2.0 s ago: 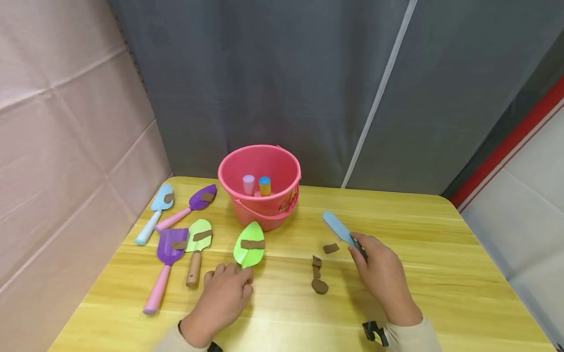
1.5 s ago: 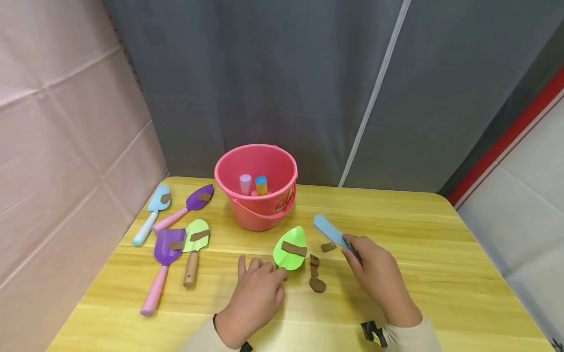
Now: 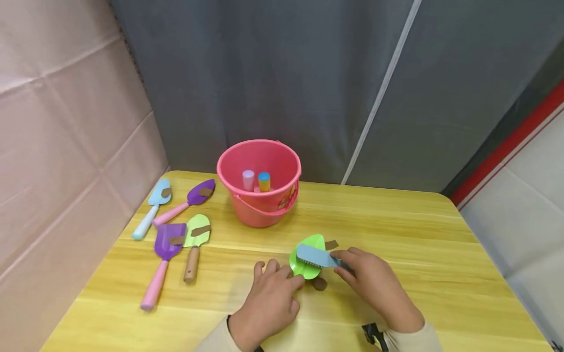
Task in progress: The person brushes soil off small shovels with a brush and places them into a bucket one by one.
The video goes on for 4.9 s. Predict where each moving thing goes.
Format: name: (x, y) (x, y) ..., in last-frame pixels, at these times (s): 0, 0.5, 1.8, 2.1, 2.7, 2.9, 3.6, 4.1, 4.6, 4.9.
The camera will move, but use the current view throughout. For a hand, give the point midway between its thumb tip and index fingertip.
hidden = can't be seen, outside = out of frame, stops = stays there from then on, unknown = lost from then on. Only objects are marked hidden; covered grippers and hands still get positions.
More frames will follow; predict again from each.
blue scrubbing brush: (323, 259) (325, 259) (321, 245) (317, 259) (317, 253) (327, 243) (316, 257) (317, 257) (317, 260) (334, 237)
right hand: (333, 265) (335, 265) (330, 253) (327, 263) (327, 260) (333, 253) (325, 262) (326, 261) (329, 262) (340, 248)

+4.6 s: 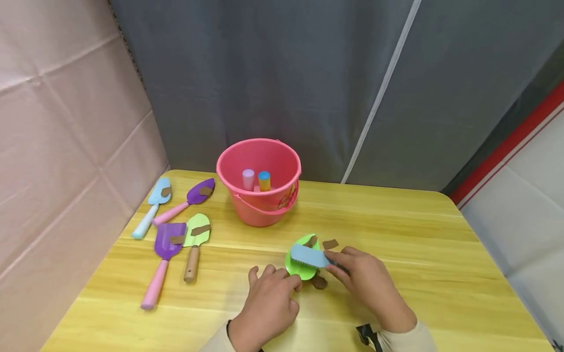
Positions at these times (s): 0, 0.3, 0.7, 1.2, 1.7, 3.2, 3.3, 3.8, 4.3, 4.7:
blue scrubbing brush: (317, 259) (335, 236) (331, 242) (334, 238) (343, 234) (314, 253) (314, 253) (322, 247) (327, 240) (322, 245)
left hand: (293, 303) (293, 303) (293, 303) (292, 298) (295, 288) (293, 293) (295, 296) stops
right hand: (329, 261) (340, 247) (335, 254) (340, 249) (352, 245) (324, 260) (325, 258) (331, 256) stops

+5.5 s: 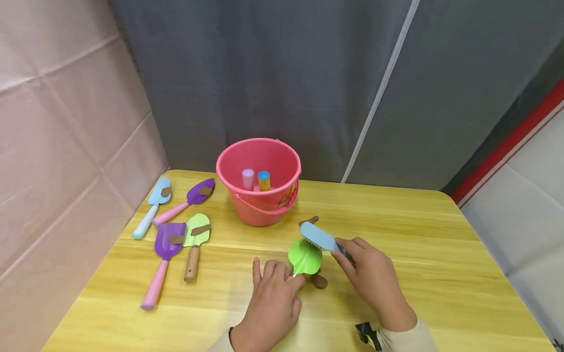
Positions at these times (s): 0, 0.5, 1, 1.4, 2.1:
blue scrubbing brush: (326, 242) (325, 247) (316, 255) (331, 239) (341, 239)
right hand: (335, 251) (334, 256) (327, 260) (337, 252) (347, 250)

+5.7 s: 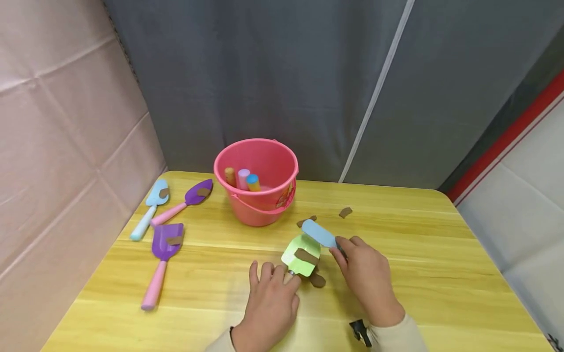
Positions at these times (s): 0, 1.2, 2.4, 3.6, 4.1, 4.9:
blue scrubbing brush: (326, 239) (324, 245) (316, 256) (330, 236) (331, 237) (322, 250)

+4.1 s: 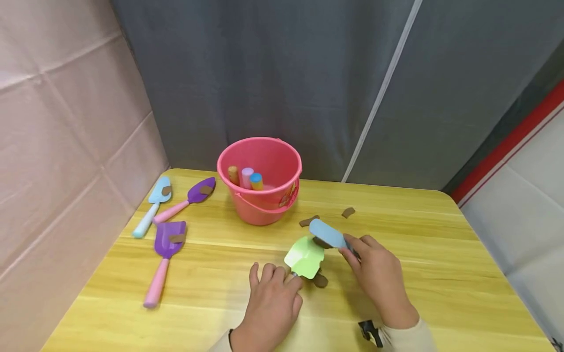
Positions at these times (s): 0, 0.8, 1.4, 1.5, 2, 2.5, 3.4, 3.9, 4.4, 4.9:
blue scrubbing brush: (334, 238) (325, 250) (335, 239) (322, 251) (317, 260) (316, 263) (351, 233) (349, 235) (340, 236) (332, 241)
right hand: (340, 249) (335, 259) (340, 254) (333, 260) (332, 261) (330, 264) (360, 244) (358, 245) (349, 247) (342, 250)

